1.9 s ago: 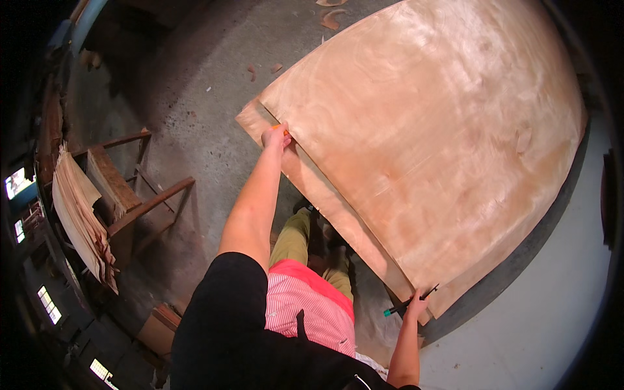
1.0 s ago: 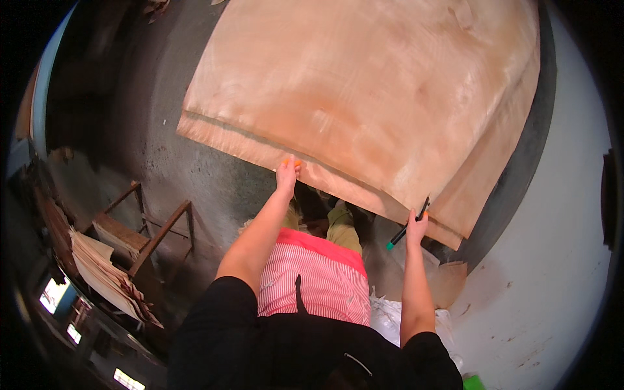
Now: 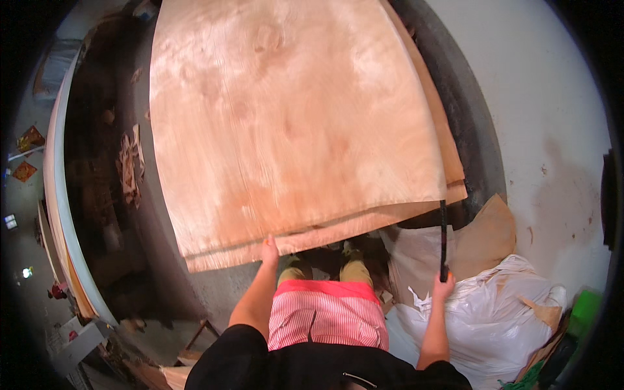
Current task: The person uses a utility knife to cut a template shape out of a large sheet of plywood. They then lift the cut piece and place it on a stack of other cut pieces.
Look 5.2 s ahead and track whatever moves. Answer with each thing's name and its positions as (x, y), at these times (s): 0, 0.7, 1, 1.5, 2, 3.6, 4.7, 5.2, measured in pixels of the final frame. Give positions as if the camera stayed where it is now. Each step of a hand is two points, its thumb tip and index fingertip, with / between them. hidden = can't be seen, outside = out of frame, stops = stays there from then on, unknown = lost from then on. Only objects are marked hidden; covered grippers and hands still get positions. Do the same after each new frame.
large plain veneer sheet: (293, 97) outside stops
large veneer sheet with knot hole: hidden (56, 206) (56, 206) (56, 206) (56, 206) (58, 265) (57, 247) (55, 250)
long black rod: (444, 229) (204, 133) (138, 210) (118, 307) (76, 262) (54, 216) (44, 222) (48, 215)
black utility knife: (445, 273) (393, 300) (383, 299) (360, 334) (233, 310) (80, 250) (78, 258) (78, 250)
left hand: (271, 236)/(270, 240) (239, 242)/(236, 236) (200, 282)/(201, 280) (205, 329)/(206, 321) (161, 329)/(164, 325) (99, 305)/(98, 310) (105, 301)/(109, 299) (91, 285)/(97, 287)
right hand: (439, 272)/(445, 274) (387, 300)/(395, 300) (379, 301)/(387, 302) (356, 335)/(363, 333) (223, 310)/(238, 308) (76, 245)/(82, 250) (74, 254)/(78, 256) (76, 250)/(80, 250)

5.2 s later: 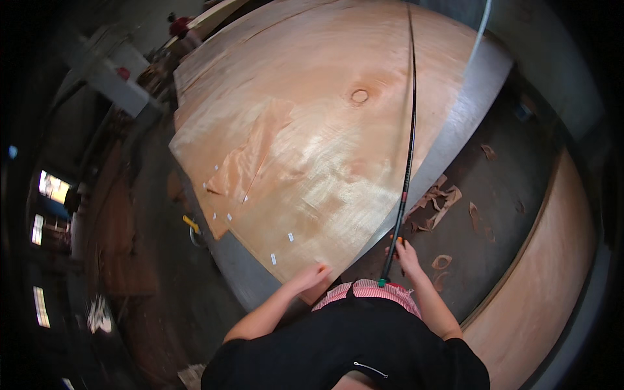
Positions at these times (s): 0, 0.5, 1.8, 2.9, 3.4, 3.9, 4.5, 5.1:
large veneer sheet with knot hole: (327, 132) (328, 120) (328, 120) (367, 84) (384, 99) (373, 121) stops
long black rod: (412, 132) (366, 118) (333, 106) stops
black utility knife: (399, 248) hidden (451, 114) (458, 89) (484, 139) (495, 169) (455, 161) (418, 142)
left hand: (329, 270)/(326, 275) (316, 231)/(310, 227) (400, 153)/(408, 158) (405, 149)/(409, 149) (414, 208)/(414, 207) (445, 215)/(446, 220) (421, 215)/(420, 217) (348, 196)/(331, 198)
right hand: (397, 241)/(391, 242) (432, 235)/(433, 228) (459, 122)/(453, 115) (451, 84)/(452, 91) (478, 137)/(478, 140) (489, 164)/(487, 168) (455, 165)/(454, 169) (419, 145)/(417, 146)

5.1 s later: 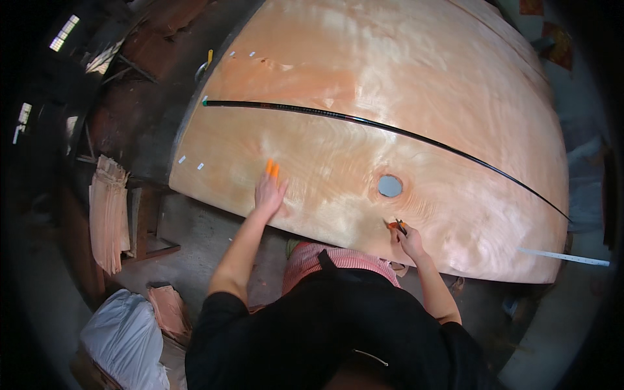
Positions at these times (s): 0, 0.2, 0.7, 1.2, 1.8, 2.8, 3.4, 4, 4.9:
long black rod: (400, 132) (400, 132) (400, 132) (395, 99) (458, 98) stops
black utility knife: (401, 228) (398, 247) (368, 259) (374, 272) (369, 264) (405, 279) (408, 272) (371, 210) (409, 206)
veneer scrap with leaf-shaped cutouts: (293, 83) (293, 83) (293, 83) (293, 83) (281, 103) (357, 164) (351, 172) (339, 170) (339, 170)
left hand: (287, 184)/(276, 169) (282, 177)/(271, 155) (269, 161)/(267, 141) (274, 83)/(270, 77) (294, 118)/(294, 115) (348, 201)/(361, 190) (350, 221)/(360, 207) (356, 194)/(357, 177) (367, 203)/(362, 181)
right hand: (398, 231)/(397, 229) (393, 248)/(391, 247) (364, 258)/(364, 262) (369, 271)/(368, 271) (365, 263)/(365, 263) (402, 278)/(400, 278) (404, 273)/(404, 277) (376, 228)/(376, 225) (427, 205)/(421, 203)

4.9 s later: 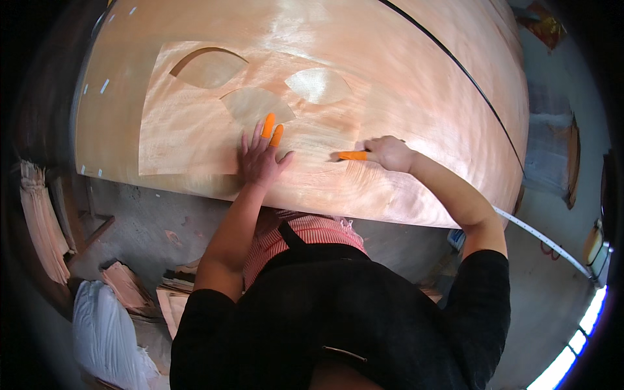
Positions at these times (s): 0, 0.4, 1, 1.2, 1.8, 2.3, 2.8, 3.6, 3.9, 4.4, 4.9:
black utility knife: (346, 157) (308, 135) (338, 178) (340, 182) (321, 171) (321, 168) (328, 159) (416, 163) (357, 173) (348, 165) (371, 190)
veneer scrap with leaf-shaped cutouts: (252, 112) (252, 112) (252, 112) (252, 112) (252, 112) (257, 108) (265, 76) (351, 44) stops
leaf-shaped veneer patch: hidden hidden hidden hidden hidden hidden (359, 187) (359, 187) (358, 184) (345, 186) (358, 194)
left hand: (290, 155)/(281, 127) (292, 155)/(280, 127) (295, 153)/(304, 134) (295, 153)/(304, 135) (282, 168)/(286, 148) (218, 154)/(219, 165) (285, 61)/(277, 72) (307, 182)/(317, 163) (306, 175)/(316, 161) (312, 183)/(318, 168) (301, 166)/(302, 141)
right hand: (370, 157)/(363, 153) (328, 133)/(322, 131) (341, 200)/(344, 190) (339, 202)/(341, 197) (332, 180)/(332, 163) (333, 177)/(331, 161) (331, 170)/(331, 161) (399, 159)/(406, 152) (349, 181)/(349, 178) (337, 173)/(338, 170) (359, 189)/(359, 191)

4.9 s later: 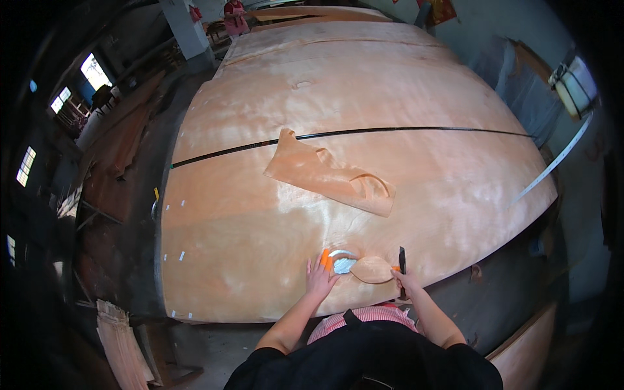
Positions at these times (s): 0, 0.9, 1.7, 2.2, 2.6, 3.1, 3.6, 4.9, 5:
black utility knife: (402, 266) (370, 242) (369, 248) (373, 248) (506, 227) (524, 210) (492, 233) (485, 272) (488, 269)
leaf-shaped veneer patch: (372, 269) (338, 260) (338, 264) stops
ring-shaped veneer offcut: (340, 255) hidden (262, 336) stops
long white perforated tape strip: (558, 161) (558, 161) (558, 161) (558, 161) (558, 161) (558, 161) (544, 170) (506, 178) (506, 178)
left hand: (339, 276)/(331, 259) (278, 317)/(270, 308) (332, 286)/(326, 270) (331, 285)/(325, 270) (329, 285)/(323, 270) (327, 285)/(323, 268) (327, 288)/(321, 270) (343, 285)/(337, 265) (347, 285)/(342, 265)
right hand: (392, 271)/(394, 272) (365, 252)/(368, 252) (365, 257)/(370, 258) (373, 256)/(378, 256) (496, 223)/(494, 219) (517, 203)/(520, 202) (490, 222)/(486, 218) (485, 263)/(481, 262) (484, 262)/(480, 261)

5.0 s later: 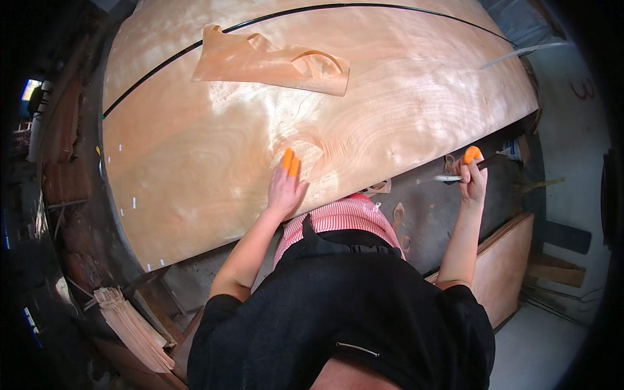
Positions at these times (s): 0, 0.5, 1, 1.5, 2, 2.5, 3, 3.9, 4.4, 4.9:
black utility knife: (478, 168) (342, 151) (323, 145) (337, 153) (359, 139) (280, 155) (296, 158) (314, 134) (333, 163) (348, 95)
short white tape piece: (444, 178) (341, 178) (335, 179) (344, 178) (351, 151) (275, 168) (288, 160) (311, 146) (315, 172) (311, 172)
left hand: (306, 184)/(296, 161) (324, 180)/(315, 159) (328, 175)/(320, 154) (330, 180)/(325, 155) (329, 181)/(323, 157) (287, 194)/(273, 179) (291, 189)/(274, 170) (292, 161)/(289, 148) (316, 192)/(309, 169) (318, 199)/(316, 185)
right hand: (472, 158)/(467, 156) (336, 163)/(333, 163) (324, 152)/(326, 144) (337, 167)/(342, 166) (359, 153)/(363, 155) (282, 169)/(289, 173) (304, 159)/(307, 156) (318, 147)/(322, 149) (328, 171)/(332, 181) (338, 91)/(338, 98)

